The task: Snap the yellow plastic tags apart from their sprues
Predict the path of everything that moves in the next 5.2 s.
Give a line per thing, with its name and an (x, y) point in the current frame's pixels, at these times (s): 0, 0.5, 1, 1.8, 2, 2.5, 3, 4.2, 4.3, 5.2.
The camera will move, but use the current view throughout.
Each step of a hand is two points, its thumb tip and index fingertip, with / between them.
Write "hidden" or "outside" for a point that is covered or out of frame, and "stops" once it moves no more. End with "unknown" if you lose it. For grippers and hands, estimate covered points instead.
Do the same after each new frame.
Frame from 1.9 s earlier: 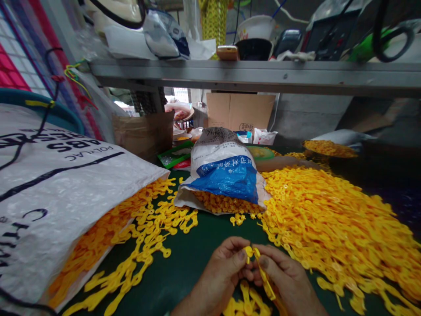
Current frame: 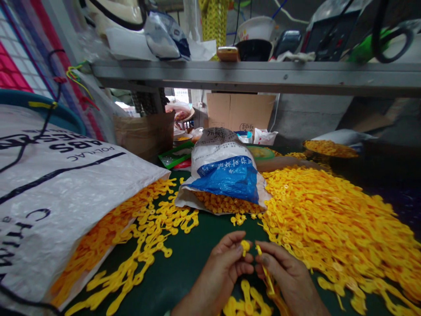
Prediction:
small yellow plastic connector: (245, 247) (244, 248) (248, 252) (248, 253) (248, 252) (248, 252) (248, 251) (249, 253) stops
left hand: (243, 245)/(244, 235) (243, 248)/(244, 239) (245, 248)/(249, 244) (247, 250)/(248, 244) (247, 251)/(247, 244) (247, 252)/(248, 246) (247, 250)/(250, 245) (251, 253)/(250, 248) (252, 255)/(251, 250) (254, 256)/(256, 253)

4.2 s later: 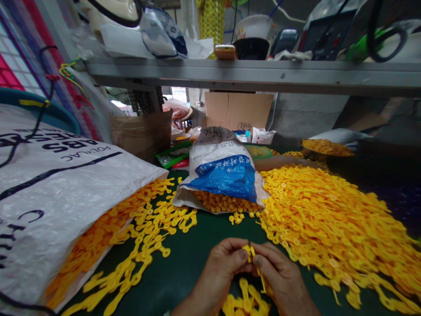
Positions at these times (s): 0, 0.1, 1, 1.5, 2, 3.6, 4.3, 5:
yellow plastic link with pin: (259, 269) (258, 270) (261, 273) (257, 274) (262, 277) (261, 274) (246, 272) (245, 271)
small yellow plastic connector: (247, 251) (247, 251) (249, 252) (248, 253) (251, 258) (256, 254) (241, 248) (239, 253)
yellow plastic link: hidden hidden hidden hidden hidden hidden (236, 265) (231, 272)
left hand: (249, 251)/(248, 246) (250, 253)/(249, 248) (252, 254)/(254, 251) (250, 258)/(251, 252) (253, 262)/(254, 259) (159, 243)/(164, 245) (239, 251)/(237, 242) (236, 260)/(243, 248)
right hand: (255, 257)/(246, 245) (254, 256)/(244, 247) (258, 261)/(246, 249) (257, 265)/(245, 252) (258, 268)/(248, 258) (258, 264)/(253, 246) (243, 254)/(236, 248) (244, 259)/(235, 249)

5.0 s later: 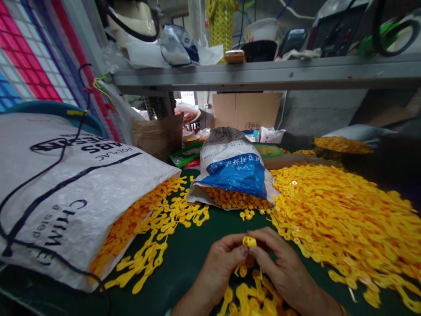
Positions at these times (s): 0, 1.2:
small heap of assembled yellow links: (253, 298) outside
left hand: (248, 248)/(254, 239) (226, 301)/(233, 281)
right hand: (256, 248)/(247, 239) outside/(287, 298)

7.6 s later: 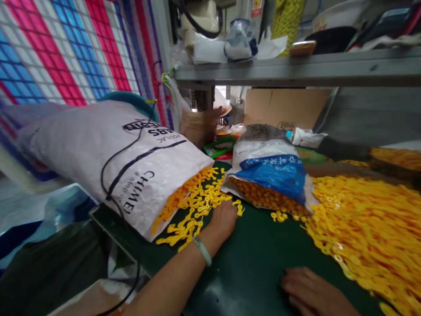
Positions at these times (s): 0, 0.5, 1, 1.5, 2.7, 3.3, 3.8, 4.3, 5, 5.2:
yellow plastic link: hidden (253, 245) (267, 252) (272, 255) (270, 261) (271, 260) (271, 261) (273, 264) stops
left hand: (238, 215)/(237, 215) (255, 259)/(252, 240) (273, 261)/(273, 255) (270, 245)/(272, 241) (274, 253)/(277, 245) (273, 248)/(277, 242) (273, 248)/(279, 242) (276, 252)/(286, 250) (275, 251)/(282, 241) (277, 254)/(284, 244)
right hand: (294, 298)/(282, 291) (281, 225)/(275, 223) (281, 250)/(271, 240) (279, 255)/(271, 264) (278, 255)/(274, 243) (283, 247)/(275, 239) (278, 252)/(271, 247) (276, 251)/(269, 245) stops

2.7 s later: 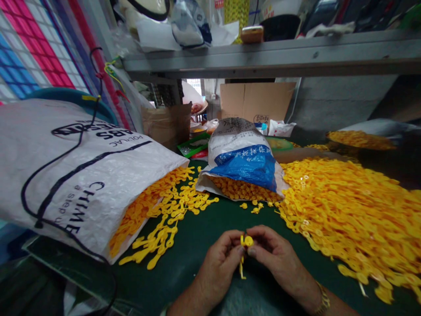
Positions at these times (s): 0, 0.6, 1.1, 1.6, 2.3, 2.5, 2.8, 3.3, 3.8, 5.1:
right hand: (249, 248)/(246, 237) (253, 240)/(246, 233) (249, 246)/(242, 242) (247, 245)/(241, 240) (244, 246)/(239, 235) (245, 246)/(240, 238) (245, 245)/(239, 239) (245, 246)/(240, 243) stops

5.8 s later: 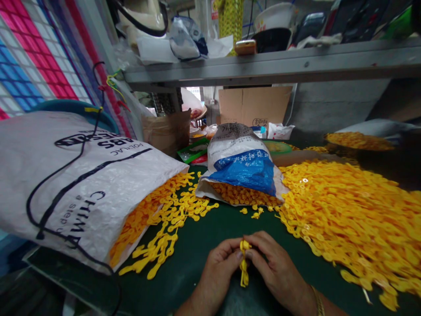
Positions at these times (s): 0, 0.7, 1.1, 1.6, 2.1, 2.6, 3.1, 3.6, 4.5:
yellow plastic link: (244, 263) (241, 263) (240, 266) (237, 261) (228, 249) (235, 259) (232, 260) (238, 260) (239, 263)
small yellow plastic connector: (245, 246) (243, 245) (242, 249) (238, 243) (229, 233) (238, 242) (234, 241) (238, 243) (241, 246)
yellow plastic link with pin: hidden hidden hidden hidden (270, 250) (256, 251) (252, 252) (259, 259) (254, 263)
left hand: (245, 253)/(248, 243) (243, 251)/(250, 241) (241, 249)/(247, 244) (236, 244)/(241, 239) (228, 233)/(230, 227) (239, 243)/(240, 238) (237, 241)/(237, 238) (238, 246)/(240, 239) (241, 250)/(243, 239)
right hand: (249, 250)/(241, 243) (247, 251)/(239, 247) (250, 249)/(246, 242) (289, 230)/(291, 238) (282, 237)/(279, 242) (258, 255)/(257, 256) (255, 260)/(249, 252) (259, 251)/(248, 247) (251, 255)/(239, 243)

